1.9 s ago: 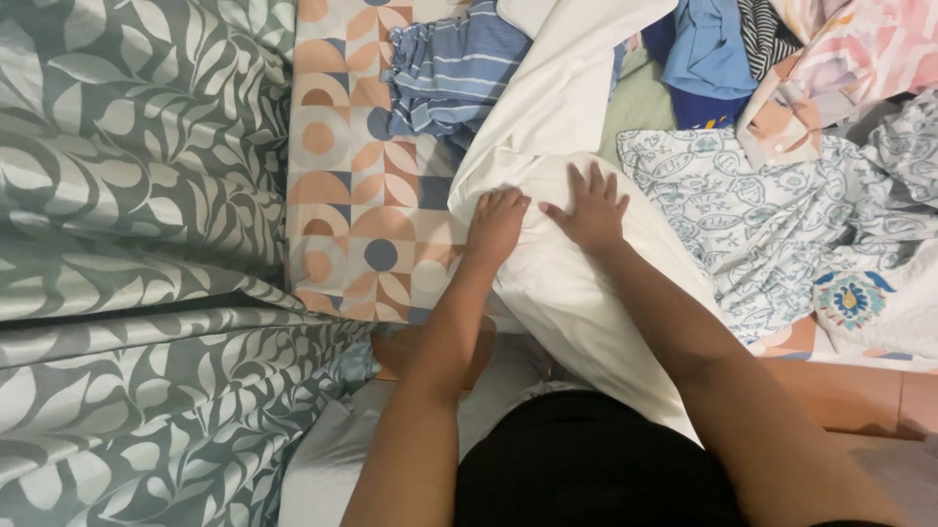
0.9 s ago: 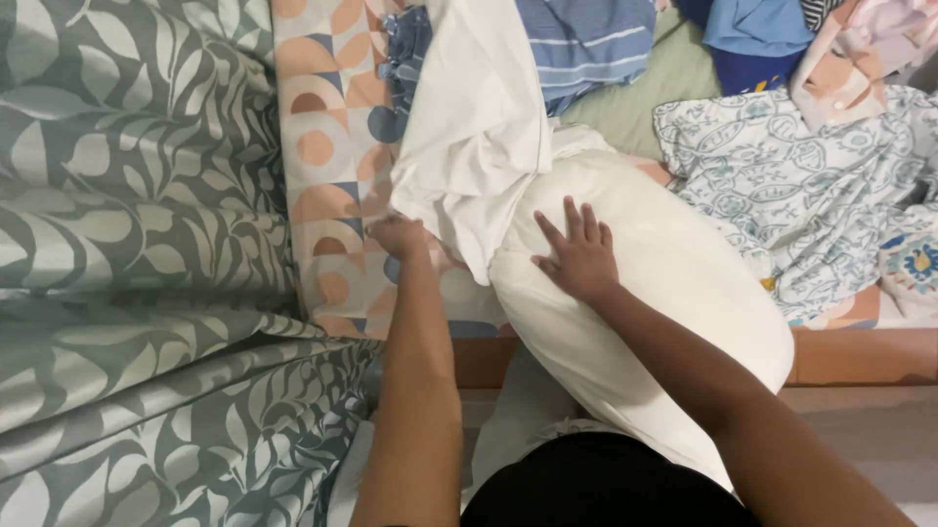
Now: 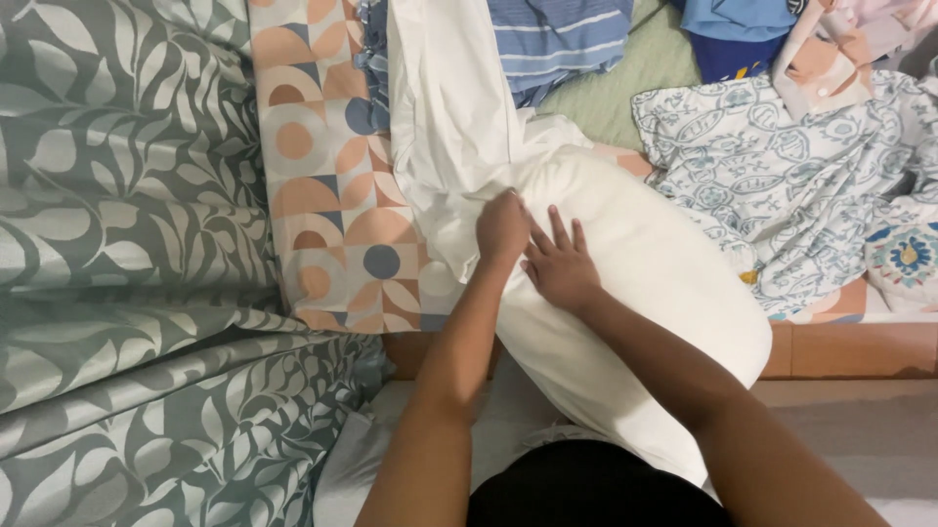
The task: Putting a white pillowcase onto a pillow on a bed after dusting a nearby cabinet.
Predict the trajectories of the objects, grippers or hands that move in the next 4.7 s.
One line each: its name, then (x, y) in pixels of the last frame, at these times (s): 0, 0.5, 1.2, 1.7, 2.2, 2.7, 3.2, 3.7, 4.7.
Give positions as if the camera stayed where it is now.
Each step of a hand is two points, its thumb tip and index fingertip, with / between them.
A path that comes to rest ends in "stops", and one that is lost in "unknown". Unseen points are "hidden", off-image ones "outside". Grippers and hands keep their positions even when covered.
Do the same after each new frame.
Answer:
white pillow: (623, 293) (620, 305) (718, 347) (716, 359) (703, 350) (701, 359) (707, 343) (717, 323) (709, 305)
white pillowcase: (454, 117) (469, 119) (458, 144) (460, 164) (471, 172) (462, 157) (473, 176) (490, 183) (498, 191)
left hand: (518, 203)/(515, 208) (545, 225)/(540, 202) (591, 226)/(586, 208) (617, 245)/(612, 248) (624, 243)/(616, 233) (585, 214)/(583, 213) (634, 244)/(631, 241) (578, 296)/(564, 270) (544, 303)/(534, 267)
right hand: (526, 267)/(523, 232) (612, 198)/(652, 162) (619, 289)/(604, 262) (616, 305)/(611, 282) (650, 264)/(693, 204) (616, 333)/(603, 283) (621, 300)/(611, 274) (612, 352)/(616, 299) (620, 280)/(606, 255)

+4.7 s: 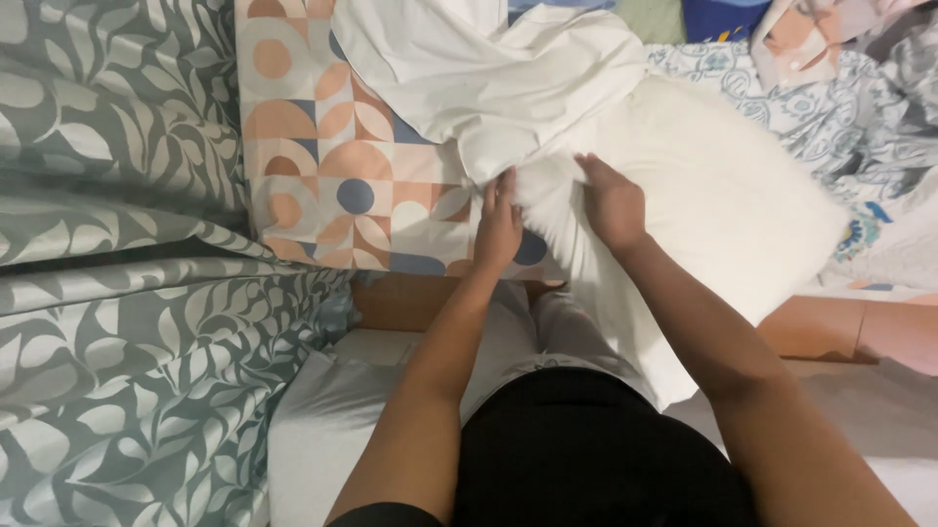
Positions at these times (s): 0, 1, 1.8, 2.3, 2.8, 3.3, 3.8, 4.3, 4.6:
white pillow: (667, 212) (574, 224) (495, 149) (512, 162) (519, 155) (533, 163) (531, 174) (528, 178) (532, 189)
white pillowcase: (484, 81) (475, 52) outside outside outside outside (464, 8) (473, 9) (483, 28)
left hand: (515, 207)/(510, 167) (521, 161)/(522, 140) outside (503, 53)/(499, 23) (508, 94)/(512, 45) (504, 55)/(506, 42) (530, 121)/(529, 50) (512, 99)/(525, 48) (546, 75)/(545, 11)
right hand: (589, 184)/(578, 157) (545, 181)/(528, 136) (514, 21)/outside (556, 75)/(569, 28) (540, 86)/(551, 41) (547, 92)/(559, 81) (542, 104)/(559, 58) (534, 160)/(553, 102) (544, 176)/(549, 144)

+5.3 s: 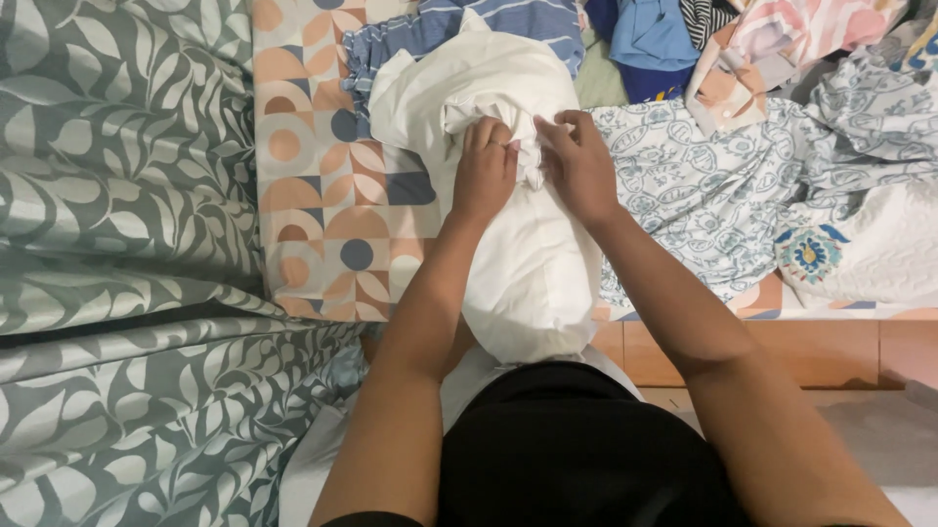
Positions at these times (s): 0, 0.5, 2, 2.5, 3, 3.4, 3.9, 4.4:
white pillow: (531, 220) (532, 220) (500, 225) (493, 240) (485, 261) (491, 267) (527, 251) (540, 249)
white pillowcase: (476, 85) (473, 92) (466, 106) (459, 118) (438, 148) (455, 152) (498, 128) (493, 123)
left hand: (517, 145)/(510, 138) (517, 173)/(519, 156) (471, 169)/(442, 155) (479, 197)/(470, 141) (457, 228)/(466, 215) (463, 248)/(480, 236) (462, 214)/(466, 206) (546, 197)/(541, 163)
right hand: (548, 155)/(542, 126) (562, 138)/(552, 122) (545, 153)/(545, 145) (498, 182)/(500, 174) (501, 246)/(497, 186) (529, 244)/(519, 228) (525, 214)/(520, 197) (565, 172)/(561, 157)

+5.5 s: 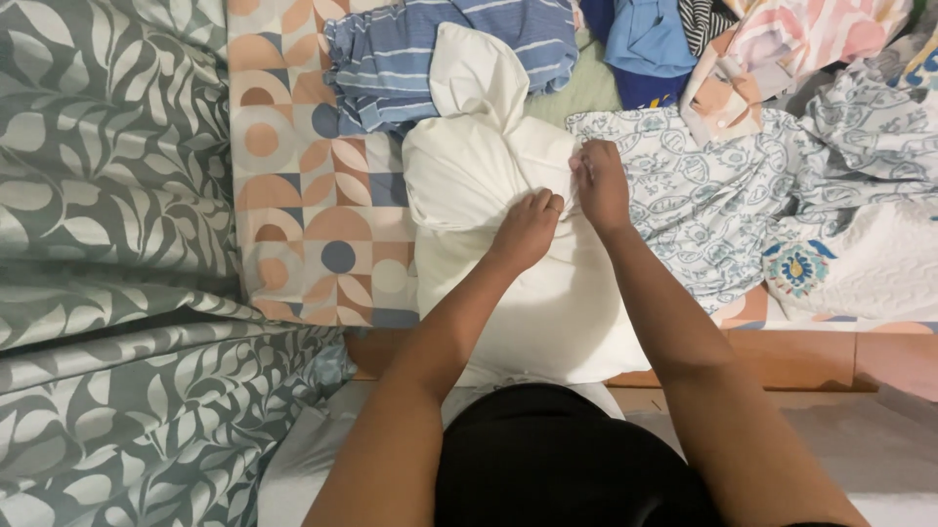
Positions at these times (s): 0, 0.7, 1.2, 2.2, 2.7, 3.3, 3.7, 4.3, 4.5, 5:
white pillow: (528, 271) (525, 256) (533, 249) (523, 232) (525, 227) (537, 242) (538, 243) (534, 242) (538, 245) (543, 239)
white pillowcase: (484, 146) (494, 123) (498, 118) (515, 68) (509, 75) (559, 101) (544, 103) (541, 107) (552, 108) (552, 95)
left hand: (546, 218)/(554, 209) (576, 205)/(579, 199) (559, 187)/(559, 152) (471, 125)/(457, 98) (494, 152)/(487, 153) (558, 167)/(539, 130) (543, 159)/(531, 158) (522, 175)/(502, 143) (528, 169)/(518, 125) (532, 134)/(519, 122)
right hand: (572, 165)/(581, 153) (590, 167)/(596, 161) (577, 180)/(597, 169) (504, 164)/(500, 124) (536, 138)/(528, 125) (546, 217)/(560, 225) (573, 179)/(588, 167) (570, 189)/(570, 178) (575, 178)/(586, 172) (575, 170)/(602, 164)

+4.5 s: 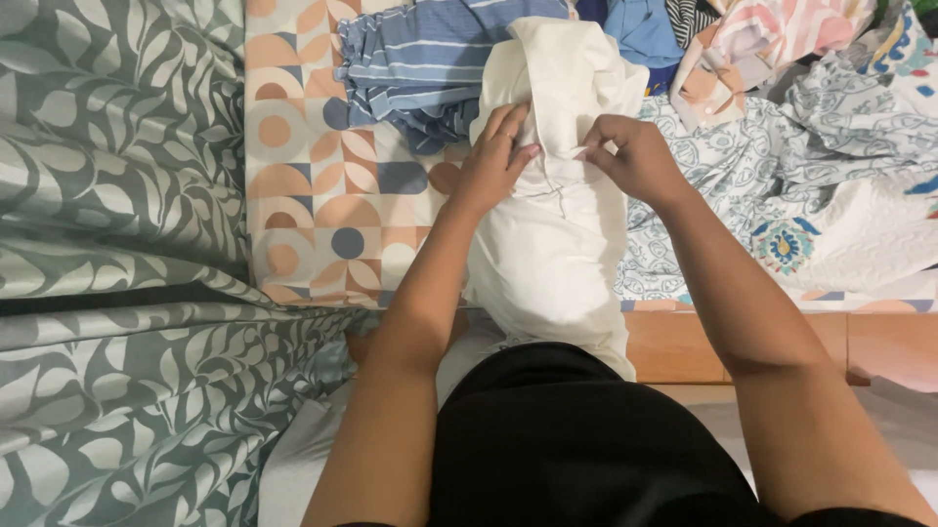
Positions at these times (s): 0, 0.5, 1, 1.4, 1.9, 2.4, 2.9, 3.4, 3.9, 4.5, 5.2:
white pillowcase: (560, 88) (560, 73) (555, 76) (559, 94) (566, 88) (578, 100) (574, 99) (581, 93) (586, 95) (568, 95) (569, 86)
left hand: (537, 147)/(528, 105) (541, 112)/(530, 100) (577, 171)/(563, 115) (559, 186)/(557, 181) (544, 142)/(553, 127) (556, 140)/(559, 136) (544, 136)/(550, 127) (556, 113)/(559, 106) (540, 98)/(538, 97) (526, 138)/(520, 117) (539, 123)/(522, 137)
right hand: (582, 154)/(592, 148) (583, 143)/(607, 136) (580, 164)/(590, 159) (568, 159)/(597, 134) (584, 136)/(600, 131) (589, 175)/(607, 174) (583, 161)/(592, 155) (597, 141)/(604, 138) (599, 119)/(603, 125) (560, 175)/(570, 173) (577, 127)/(589, 124)

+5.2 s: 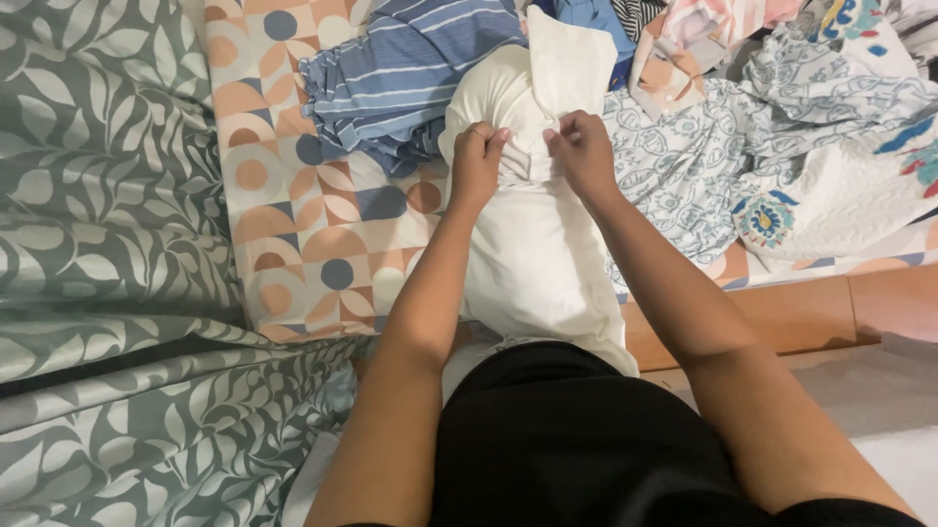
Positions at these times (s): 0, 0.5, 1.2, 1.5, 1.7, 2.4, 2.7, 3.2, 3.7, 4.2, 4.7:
white pillow: (535, 220) (539, 221) (546, 222) (542, 225) (539, 225) (458, 226) (419, 227) (428, 232) (425, 232) (422, 230) (456, 261)
white pillowcase: (533, 94) (546, 94) (549, 95) (549, 104) (545, 103) (439, 72) (404, 90) (418, 90) (418, 101) (414, 98) (433, 90)
left hand: (508, 132)/(494, 147) (504, 128)/(496, 134) (528, 184)/(520, 143) (524, 191)/(520, 165) (526, 196)/(521, 172) (444, 162)/(425, 129) (411, 170)/(385, 141) (415, 184)/(394, 154) (422, 186)/(397, 143) (404, 177)/(403, 159) (456, 191)/(445, 175)
right hand: (546, 132)/(558, 128) (587, 140)/(596, 119) (567, 167)/(571, 164) (557, 210)/(569, 178) (573, 212)/(606, 159) (455, 212)/(470, 171) (469, 174)/(465, 138) (470, 103)/(472, 91) (492, 134)/(496, 120) (460, 211)/(477, 139) (504, 193)/(499, 159)

